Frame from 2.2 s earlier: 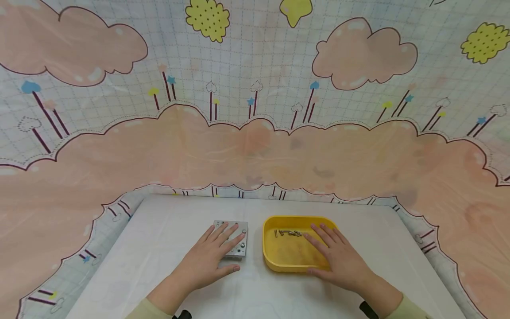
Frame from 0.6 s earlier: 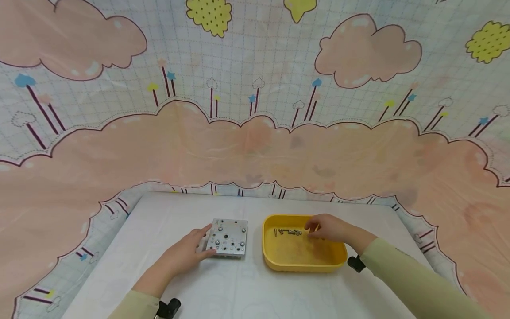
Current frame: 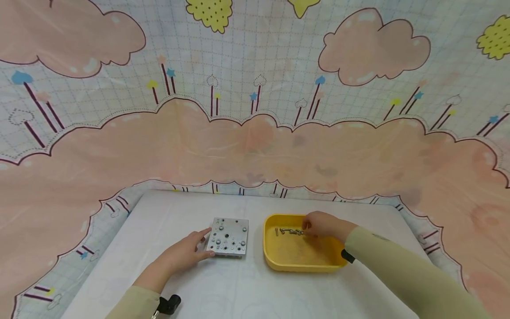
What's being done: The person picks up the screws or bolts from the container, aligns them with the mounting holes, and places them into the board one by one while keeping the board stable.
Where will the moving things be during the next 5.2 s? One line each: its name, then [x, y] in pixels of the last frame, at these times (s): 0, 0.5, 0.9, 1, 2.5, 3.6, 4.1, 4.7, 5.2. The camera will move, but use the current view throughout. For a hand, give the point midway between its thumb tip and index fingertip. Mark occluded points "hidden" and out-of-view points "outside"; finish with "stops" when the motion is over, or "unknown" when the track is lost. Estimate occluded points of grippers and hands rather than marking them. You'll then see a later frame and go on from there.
small silver screw: hidden hidden hidden hidden [305, 230] [291, 220] [274, 215] [253, 214] [239, 218]
right hand: [299, 233] [297, 235] [296, 235] [295, 236] [301, 233] [286, 220] [270, 214] [249, 212] [236, 215]

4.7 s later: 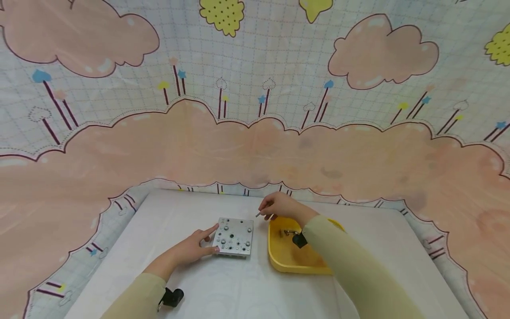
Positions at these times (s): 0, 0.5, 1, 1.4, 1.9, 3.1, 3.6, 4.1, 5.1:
small silver screw: [258, 214] [244, 218] [242, 219] stops
right hand: [254, 213] [241, 215] [238, 217] [235, 220] [235, 221] [278, 221] [295, 231] [296, 239] [293, 236]

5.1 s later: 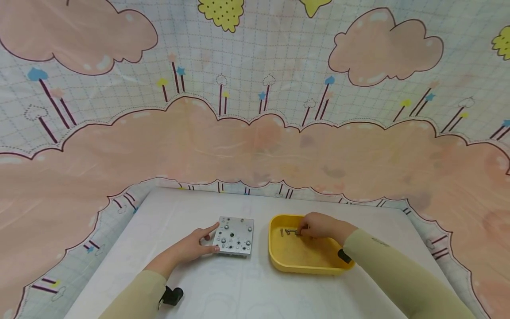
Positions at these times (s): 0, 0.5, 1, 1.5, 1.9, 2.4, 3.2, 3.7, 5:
short silver bolt: hidden hidden hidden hidden hidden [296, 234] [296, 229] [283, 221] [233, 215]
right hand: [293, 235] [293, 236] [292, 244] [292, 244] [292, 244] [294, 242] [289, 233] [276, 224] [228, 213]

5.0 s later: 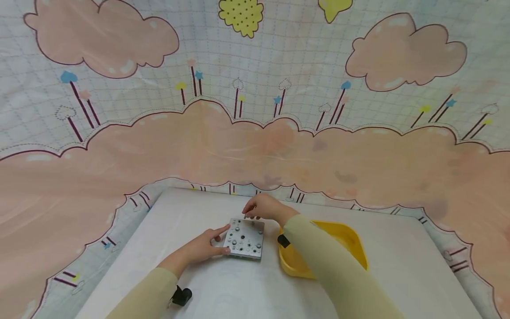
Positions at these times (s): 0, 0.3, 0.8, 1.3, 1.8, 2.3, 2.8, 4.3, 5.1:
right hand: [239, 215] [236, 218] [233, 220] [232, 219] [244, 209] [284, 222] [301, 233] [301, 243] [300, 238]

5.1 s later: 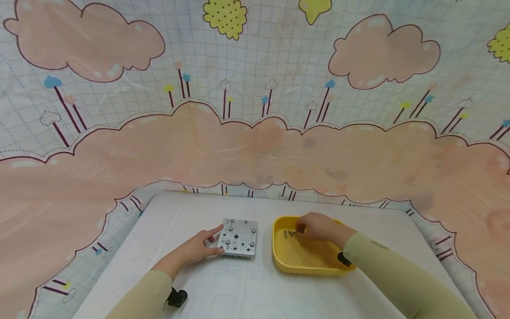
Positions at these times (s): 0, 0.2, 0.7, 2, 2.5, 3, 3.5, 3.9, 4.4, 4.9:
thick silver bolt: [298, 232] [293, 230] [275, 222] [237, 234] stops
right hand: [292, 235] [289, 230] [269, 223] [232, 232] [230, 235] [229, 235] [240, 221] [266, 222] [288, 230] [288, 236]

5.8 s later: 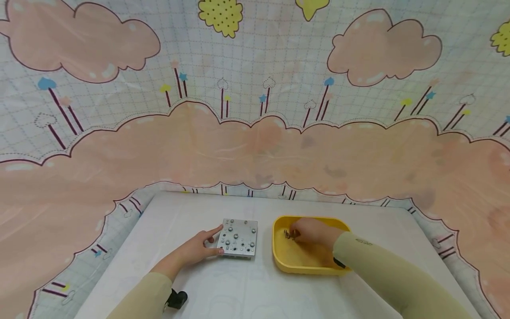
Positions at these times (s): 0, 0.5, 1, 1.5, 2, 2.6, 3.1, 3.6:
long thin screw: [293, 234] [293, 235] [295, 235] [297, 230] [294, 222] [273, 218] [244, 217] [230, 218]
right hand: [287, 240] [287, 240] [290, 241] [292, 234] [288, 223] [266, 216] [237, 214] [225, 217]

